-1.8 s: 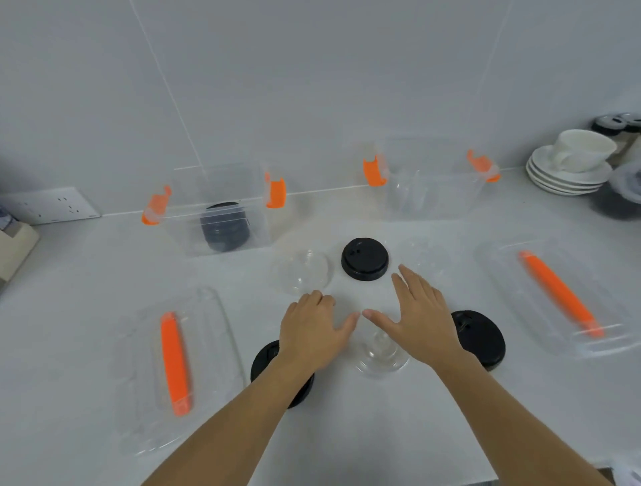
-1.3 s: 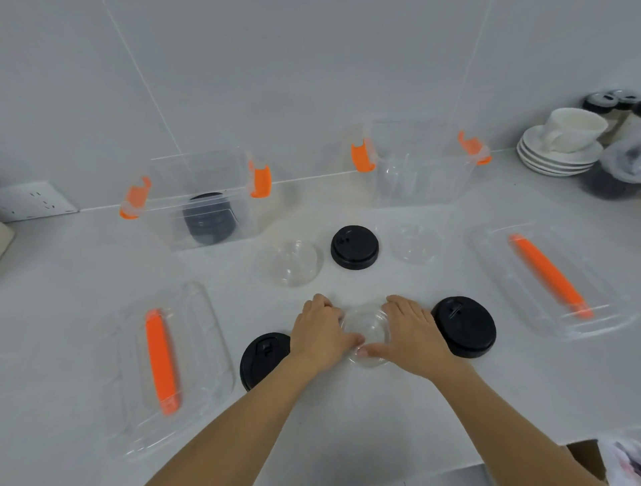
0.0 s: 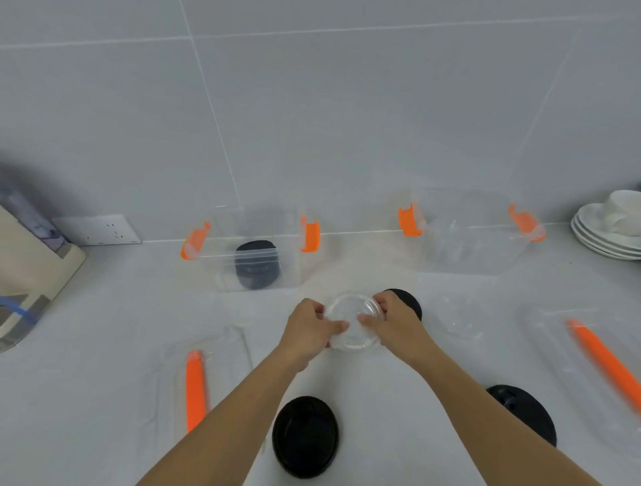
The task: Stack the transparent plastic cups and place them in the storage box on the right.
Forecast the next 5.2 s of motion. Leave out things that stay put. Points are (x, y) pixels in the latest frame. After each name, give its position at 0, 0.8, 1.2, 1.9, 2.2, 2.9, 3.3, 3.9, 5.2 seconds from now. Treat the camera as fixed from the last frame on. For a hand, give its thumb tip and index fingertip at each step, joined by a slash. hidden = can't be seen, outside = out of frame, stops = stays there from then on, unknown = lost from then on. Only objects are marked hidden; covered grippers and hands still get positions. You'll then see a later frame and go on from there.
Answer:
clear plastic dome cup: (353, 321) (331, 312) (331, 316) (342, 315) (385, 296) (484, 293) (473, 300) (469, 306) (498, 205)
clear plastic dome cup: hidden hidden hidden (342, 319) (383, 301) (476, 298) (466, 306) (463, 312) (489, 211)
clear plastic dome cup: (461, 317) (461, 317) (461, 317) (461, 317) (461, 317) (461, 317) (461, 317) hidden (482, 217)
left hand: (347, 324)/(331, 316) (327, 313)/(317, 314) (327, 317)/(317, 319) (339, 319)/(326, 314) (377, 301)/(373, 295) (470, 298)/(461, 291) (463, 302)/(447, 305) (455, 306)/(440, 309) (481, 207)/(462, 195)
right hand: (357, 314)/(366, 303) (337, 304)/(349, 308) (335, 306)/(350, 308) (345, 306)/(361, 300) (388, 288)/(405, 282) (481, 291)/(488, 291) (469, 296)/(472, 307) (462, 302)/(470, 315) (486, 203)/(500, 208)

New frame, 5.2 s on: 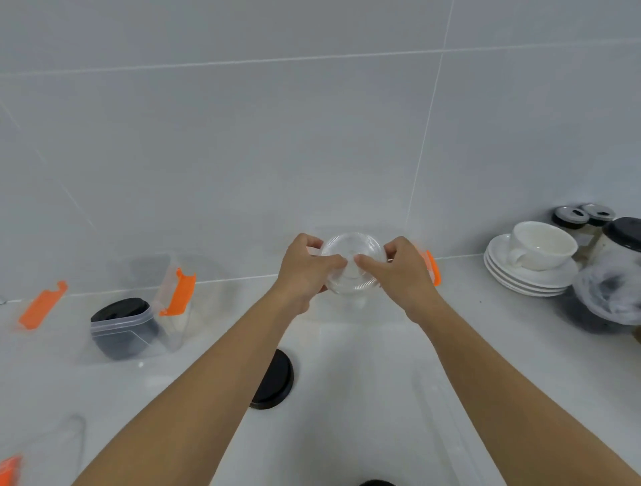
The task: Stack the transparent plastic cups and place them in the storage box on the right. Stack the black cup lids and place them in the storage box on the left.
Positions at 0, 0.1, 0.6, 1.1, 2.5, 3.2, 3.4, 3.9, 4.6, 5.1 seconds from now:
clear plastic dome cup: (353, 261) (353, 246) (350, 245) (350, 261) (344, 266) stops
clear plastic dome cup: (353, 265) (353, 250) hidden hidden hidden hidden hidden hidden hidden hidden
clear plastic dome cup: (353, 269) (353, 254) hidden hidden hidden hidden hidden hidden hidden hidden
black cup lid: (377, 483) (377, 483) (377, 483) (377, 483) (377, 483) (377, 483) (377, 483) outside (332, 466) (192, 452)
left hand: (347, 259)/(330, 243) (347, 244)/(332, 231) (344, 245)/(341, 243) (338, 261)/(335, 256) (358, 227)/(337, 202) (351, 428)/(326, 352) (356, 476)/(333, 393) outside/(345, 479) outside/(302, 442) (171, 483)/(155, 440)
right hand: (355, 253)/(374, 257) (358, 238)/(377, 244) (353, 241)/(375, 246) (351, 256)/(370, 255) (364, 227)/(394, 199) (371, 458)/(437, 364) outside/(432, 424) outside outside/(352, 433) (193, 454)/(214, 404)

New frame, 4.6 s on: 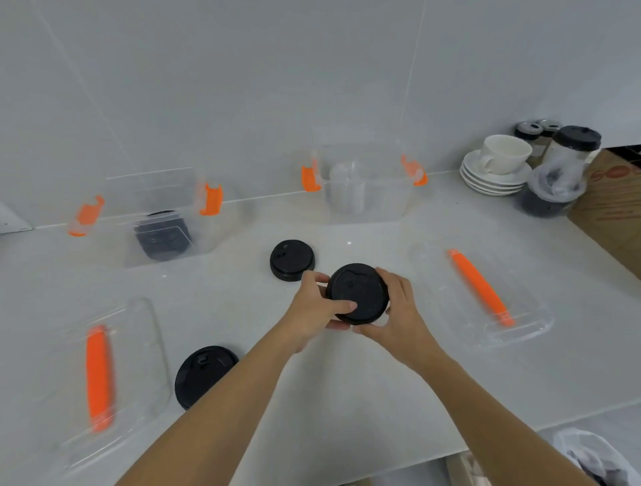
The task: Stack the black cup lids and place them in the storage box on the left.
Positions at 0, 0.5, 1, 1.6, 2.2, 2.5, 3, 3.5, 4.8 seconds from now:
black cup lid: (357, 294) (250, 289) (189, 352) (195, 374) (197, 379) (202, 371) (231, 293) (280, 223) (290, 247)
black cup lid: (206, 377) (206, 377) (206, 377) (206, 377) (205, 394) (207, 381) (237, 307) (282, 239) (293, 262)
black cup lid: (291, 260) (291, 260) (291, 260) (291, 260) (291, 260) (291, 260) (291, 260) (291, 260) (296, 274)
left hand: (355, 305)/(334, 279) (251, 297)/(229, 279) (181, 353)/(173, 346) (185, 378)/(180, 370) (203, 384)/(198, 369) (207, 380)/(198, 359) (237, 304)/(225, 285) (274, 209)/(278, 223) (282, 240)/(283, 248)
right hand: (352, 327)/(370, 269) (263, 279)/(269, 255) (200, 337)/(206, 324) (204, 362)/(213, 352) (199, 374)/(222, 367) (208, 366)/(223, 347) (234, 289)/(247, 268) (276, 209)/(288, 213) (283, 241)/(291, 241)

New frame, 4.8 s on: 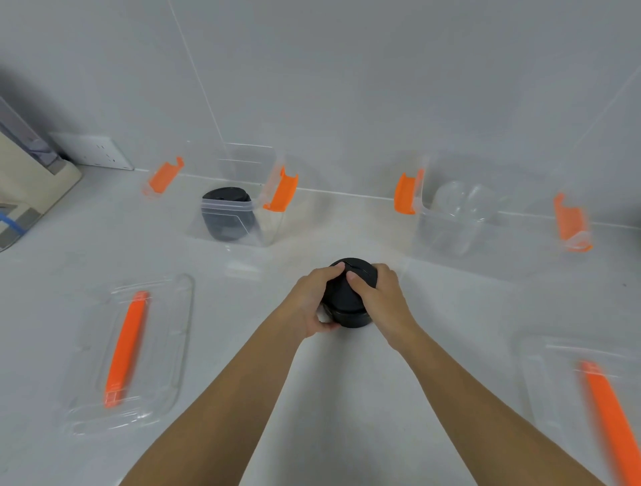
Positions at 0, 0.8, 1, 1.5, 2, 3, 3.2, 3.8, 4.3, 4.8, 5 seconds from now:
black cup lid: (352, 285) (318, 252) (276, 229) (162, 134) (164, 113) (209, 176) (211, 176) (204, 168) (209, 170) (206, 179) (205, 177)
black cup lid: (351, 303) (318, 276) (277, 254) (167, 163) (168, 143) (213, 195) (215, 197) (208, 189) stops
black cup lid: (351, 315) (318, 289) (276, 269) (164, 179) (167, 156) (214, 205) (216, 207) (210, 201) stops
left hand: (346, 270)/(346, 276) (308, 226)/(328, 238) (270, 199)/(289, 214) (159, 116)/(184, 138) (163, 102)/(181, 122) (209, 159)/(217, 175) (207, 156)/(211, 181) (210, 157)/(217, 176) (206, 158)/(215, 165) (216, 155)/(211, 176) (219, 154)/(225, 176)
right hand: (347, 272)/(359, 269) (315, 234)/(332, 226) (275, 210)/(295, 204) (175, 120)/(203, 127) (175, 101)/(201, 114) (217, 160)/(240, 176) (222, 155)/(243, 178) (208, 158)/(217, 176) (222, 172)/(225, 177) (220, 158)/(216, 174) (206, 154)/(216, 173)

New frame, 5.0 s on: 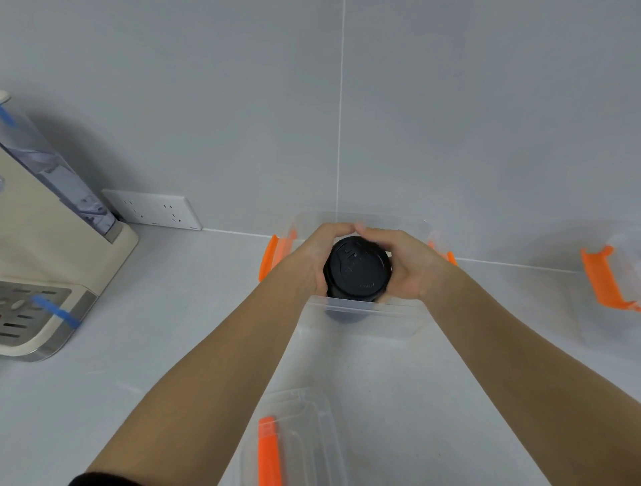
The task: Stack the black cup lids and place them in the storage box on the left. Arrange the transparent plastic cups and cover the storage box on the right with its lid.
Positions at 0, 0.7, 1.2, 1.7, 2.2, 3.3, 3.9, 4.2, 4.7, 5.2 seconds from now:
black cup lid: (353, 298) (351, 298) (353, 296) (359, 285) stops
left hand: (363, 232)/(369, 258) (331, 225)/(339, 258) (333, 229)/(343, 262) (351, 179)/(338, 203) (554, 202)/(497, 138) outside outside outside outside outside
right hand: (350, 233)/(349, 251) (362, 224)/(358, 265) (370, 226)/(351, 266) (398, 191)/(407, 208) (603, 222)/outside outside outside outside outside outside

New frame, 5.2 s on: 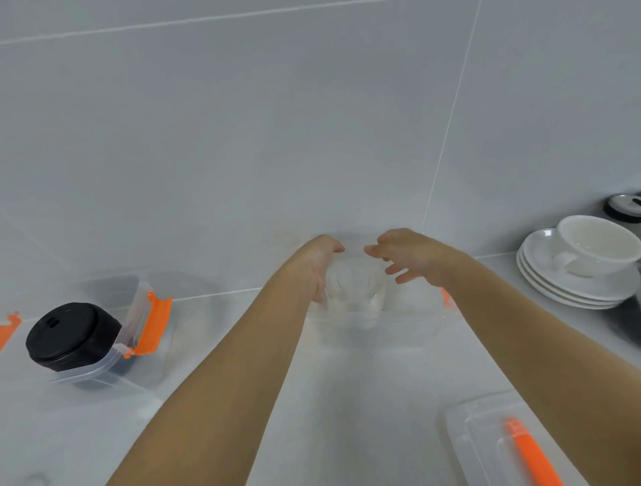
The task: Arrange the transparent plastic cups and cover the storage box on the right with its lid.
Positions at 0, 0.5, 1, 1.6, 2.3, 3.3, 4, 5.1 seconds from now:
clear box lid with orange handle: (526, 451) (526, 451) (526, 451) (515, 444) (508, 399) (403, 281) (387, 239) (377, 257)
left hand: (345, 251)/(324, 260) (403, 267)/(361, 226) (494, 441)/(449, 364) outside/(458, 455) outside/(470, 456) (431, 426)/(380, 383) (294, 274)/(305, 265) (306, 301)/(302, 273)
right hand: (364, 248)/(373, 246) (446, 266)/(470, 211) (550, 444)/(591, 383) outside (583, 467)/(625, 441) (491, 370)/(515, 339) (452, 253)/(466, 236) (432, 256)/(431, 253)

